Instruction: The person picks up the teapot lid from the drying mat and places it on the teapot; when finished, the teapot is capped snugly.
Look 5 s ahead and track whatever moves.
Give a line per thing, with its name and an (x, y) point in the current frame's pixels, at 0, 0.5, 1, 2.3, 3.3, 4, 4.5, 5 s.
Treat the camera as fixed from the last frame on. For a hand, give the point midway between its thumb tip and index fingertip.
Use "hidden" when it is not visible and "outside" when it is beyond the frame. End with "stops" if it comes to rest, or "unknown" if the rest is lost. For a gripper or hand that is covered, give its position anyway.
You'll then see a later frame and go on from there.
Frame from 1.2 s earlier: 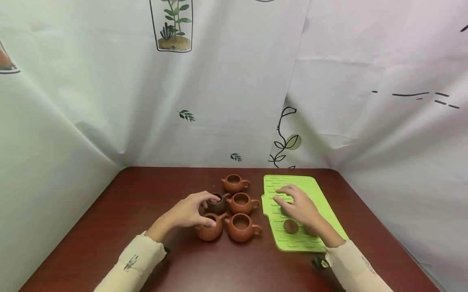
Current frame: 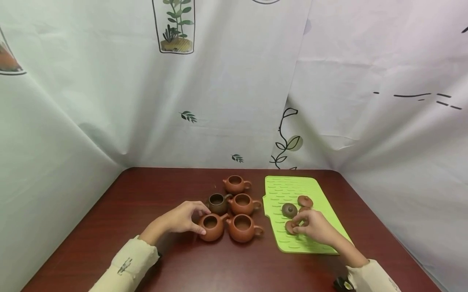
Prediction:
small reddish-brown clay teapot lid: (292, 228) (293, 228) (289, 226) (262, 214) (238, 211) (224, 214) (217, 217) (213, 218)
right hand: (290, 231) (290, 230) (288, 229) (261, 217) (237, 214) (221, 216) (214, 220) (211, 221)

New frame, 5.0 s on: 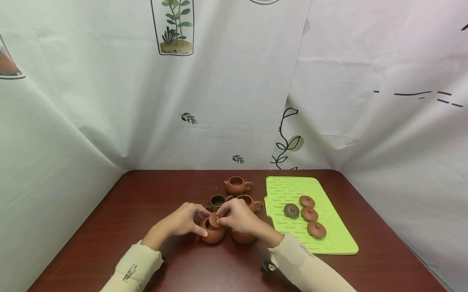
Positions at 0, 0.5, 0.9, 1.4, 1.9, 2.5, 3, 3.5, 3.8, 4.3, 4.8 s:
left hand: (206, 228) (206, 228) (206, 228) (207, 227) (207, 228) (206, 227) (216, 215) (232, 220) (237, 222) (241, 225) (240, 228)
right hand: (213, 223) (211, 224) (209, 225) (208, 224) (208, 225) (211, 221) (223, 217) (237, 213) (247, 214) (261, 214) (278, 219)

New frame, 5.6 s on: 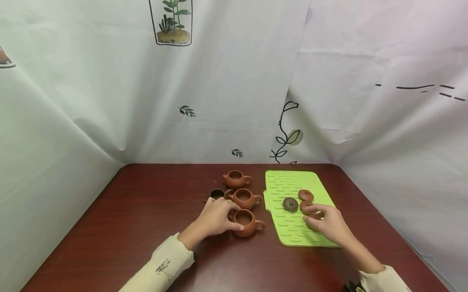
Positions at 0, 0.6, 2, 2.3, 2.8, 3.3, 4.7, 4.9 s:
reddish-brown clay teapot lid: (314, 221) (314, 222) (304, 220) (299, 218) (295, 217) (289, 215) (267, 216) (264, 216)
right hand: (301, 216) (312, 222) (304, 221) (301, 219) (297, 218) (291, 217) (268, 215) (265, 216)

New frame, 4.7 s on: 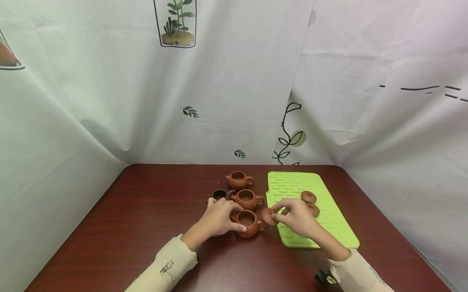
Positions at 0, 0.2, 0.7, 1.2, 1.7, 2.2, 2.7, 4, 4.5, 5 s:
reddish-brown clay teapot lid: (269, 217) (266, 216) (260, 217) (254, 217) (247, 216) stops
left hand: (241, 223) (241, 223) (241, 223) (242, 223) (241, 224) (241, 223) (241, 224) (242, 224) (237, 211) (219, 196)
right hand: (271, 216) (267, 217) (260, 217) (253, 217) (246, 217) (246, 217) (244, 218) (243, 219) (249, 215) (261, 207)

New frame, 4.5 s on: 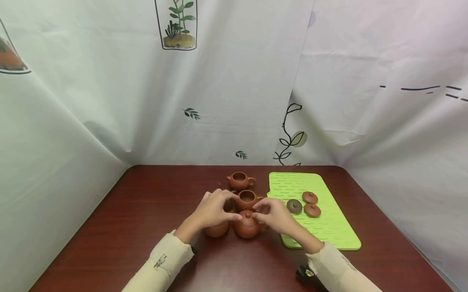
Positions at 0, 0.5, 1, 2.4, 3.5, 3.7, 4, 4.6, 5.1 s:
dark brown clay teapot lid: (294, 207) hidden hidden (293, 206) (293, 206) (293, 206) (291, 206) (285, 203) (279, 201)
left hand: (238, 211) (220, 196) (216, 197) stops
right hand: (250, 216) (262, 207) (274, 204) (291, 207) (291, 208) (291, 208) (290, 207) (284, 204) (278, 201)

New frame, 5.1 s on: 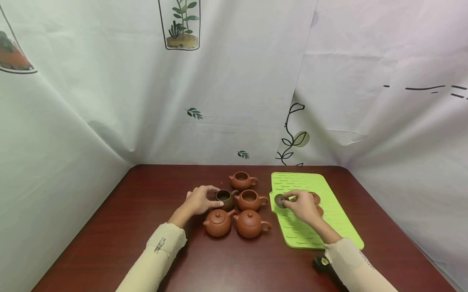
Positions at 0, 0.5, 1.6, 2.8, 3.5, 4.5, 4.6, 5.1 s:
dark brown clay teapot lid: (281, 201) (276, 200) (264, 197) (247, 196) (240, 195) (230, 194) (229, 194) (225, 193)
right hand: (280, 201) (275, 200) (263, 197) (247, 196) (239, 195) (229, 194) (228, 194) (223, 193)

